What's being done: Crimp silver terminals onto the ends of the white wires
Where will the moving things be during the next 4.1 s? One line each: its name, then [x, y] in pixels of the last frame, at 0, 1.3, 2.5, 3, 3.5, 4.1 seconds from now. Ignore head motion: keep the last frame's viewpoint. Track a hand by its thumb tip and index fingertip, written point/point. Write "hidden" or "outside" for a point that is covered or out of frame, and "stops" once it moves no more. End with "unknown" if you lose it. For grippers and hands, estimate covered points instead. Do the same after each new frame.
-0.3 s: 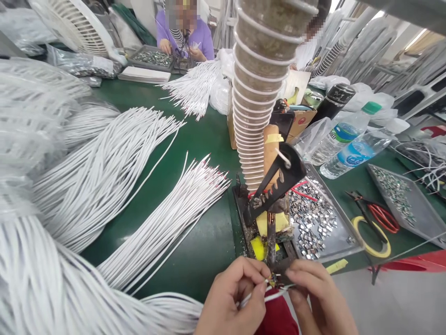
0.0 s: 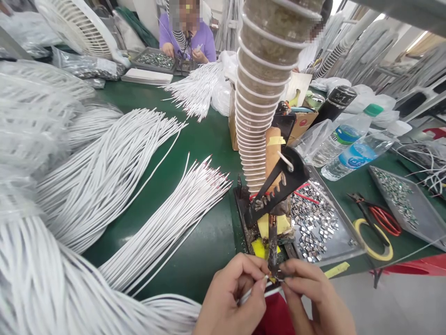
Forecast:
small bunch of white wires: [254, 293] [259, 304] hidden hidden [276, 284] [258, 298]
silver terminal: hidden hidden hidden hidden [302, 239] [279, 286]
left hand: [262, 281]/[261, 293] [268, 305]/[273, 306] unknown

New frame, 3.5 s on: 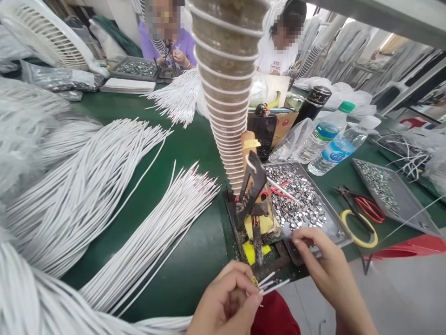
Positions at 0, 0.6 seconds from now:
small bunch of white wires: [266, 285] [249, 300]
silver terminal: [291, 236] [267, 286]
right hand: [297, 240]/[293, 244] [274, 288]/[269, 293]

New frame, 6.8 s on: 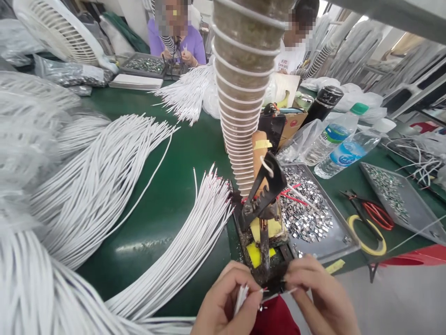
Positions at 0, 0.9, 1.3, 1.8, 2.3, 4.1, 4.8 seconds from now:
silver terminal: [282, 284] [273, 277] [272, 280] [274, 282] [274, 285] [302, 284] hidden
right hand: [291, 278]/[288, 284] [282, 282]/[279, 289] [283, 284]/[277, 294] [282, 285]/[278, 292] [285, 292]/[280, 299] [296, 230]/[294, 233] [281, 285]/[278, 289]

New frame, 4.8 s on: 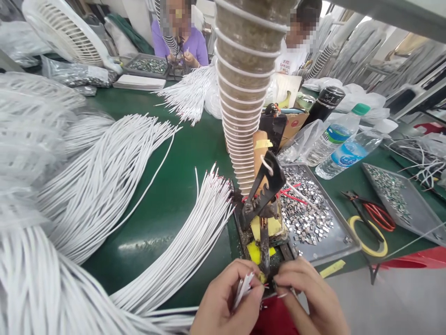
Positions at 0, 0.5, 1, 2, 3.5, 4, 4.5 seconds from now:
small bunch of white wires: [243, 289] [240, 288] [237, 281] [245, 304] [261, 313] [251, 307] [241, 301]
silver terminal: [273, 282] [274, 283] [272, 275] [270, 295] hidden hidden hidden
silver terminal: hidden hidden hidden hidden hidden [292, 230] [282, 280]
left hand: [257, 284]/[258, 300] [266, 289]/[259, 296] [260, 275]/[254, 287] [266, 300]/[259, 308] unknown
right hand: [281, 283]/[277, 287] [285, 288]/[280, 293] [280, 282]/[277, 289] [280, 304]/[274, 303] [274, 308]/[274, 315] [296, 230]/[293, 230] [290, 275]/[286, 283]

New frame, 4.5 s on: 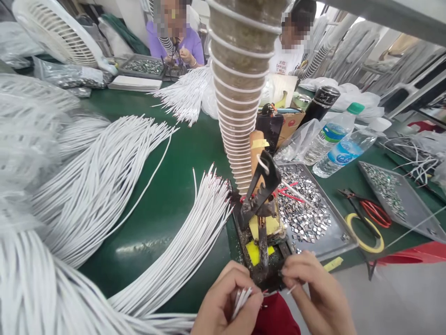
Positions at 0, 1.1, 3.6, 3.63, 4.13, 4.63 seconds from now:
small bunch of white wires: [241, 301] [234, 287] [246, 306] [244, 305] [240, 293] [239, 285]
silver terminal: [282, 278] [271, 273] hidden hidden hidden hidden
silver terminal: hidden hidden [289, 239] [288, 245] [269, 288] [271, 277]
left hand: [257, 291]/[257, 309] [258, 276]/[253, 288] [258, 294]/[256, 309] [258, 292]/[256, 309] [261, 291]/[258, 308] [261, 282]/[253, 292]
right hand: [289, 274]/[285, 281] [280, 282]/[278, 288] [301, 247]/[291, 242] [299, 252]/[290, 249] [278, 287]/[273, 294] [288, 282]/[277, 279]

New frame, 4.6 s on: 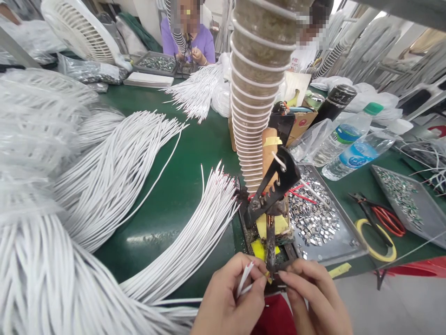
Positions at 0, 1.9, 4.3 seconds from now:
small bunch of white wires: [244, 281] hidden [247, 290]
right hand: [293, 283]/[282, 279] [299, 294]/[287, 287] [302, 264]/[298, 265]

